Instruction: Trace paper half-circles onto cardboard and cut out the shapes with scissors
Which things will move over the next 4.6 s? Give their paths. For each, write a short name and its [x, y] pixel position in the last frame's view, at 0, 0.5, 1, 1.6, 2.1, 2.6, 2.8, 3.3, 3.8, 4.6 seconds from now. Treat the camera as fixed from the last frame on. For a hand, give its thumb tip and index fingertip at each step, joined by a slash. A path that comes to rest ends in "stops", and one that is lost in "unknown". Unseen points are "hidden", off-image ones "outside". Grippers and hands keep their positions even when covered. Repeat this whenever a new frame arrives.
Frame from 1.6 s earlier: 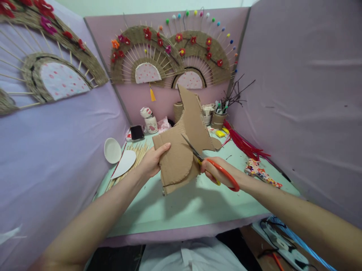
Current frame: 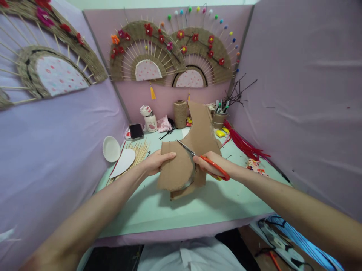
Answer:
red and yellow handled scissors: [204, 161] [193, 159] [194, 155] [194, 149] [194, 152] [193, 153] [197, 150] [191, 153] [177, 167] [177, 171]
cardboard half-circle: [175, 166] [168, 165] [164, 153] [163, 146] [163, 145] [166, 146] [164, 146] [161, 149] [146, 145] [149, 149]
large irregular cardboard sheet: [201, 135] [196, 144] [199, 152] stops
left hand: [177, 154]/[179, 153] [170, 155]/[172, 154] [161, 145]/[161, 144] [176, 157]/[175, 156] [176, 156]/[175, 157] [177, 156]/[175, 158] [175, 155]/[175, 155] [173, 154]/[171, 150] [162, 147]/[157, 144] [164, 150]/[160, 148]
right hand: [191, 157]/[206, 170] [182, 155]/[198, 166] [180, 155]/[186, 157] [181, 151]/[187, 152] [181, 154]/[187, 154] [180, 153]/[187, 154] [183, 151]/[189, 152] [179, 153]/[184, 156] [168, 163]/[171, 171] [168, 164]/[172, 177]

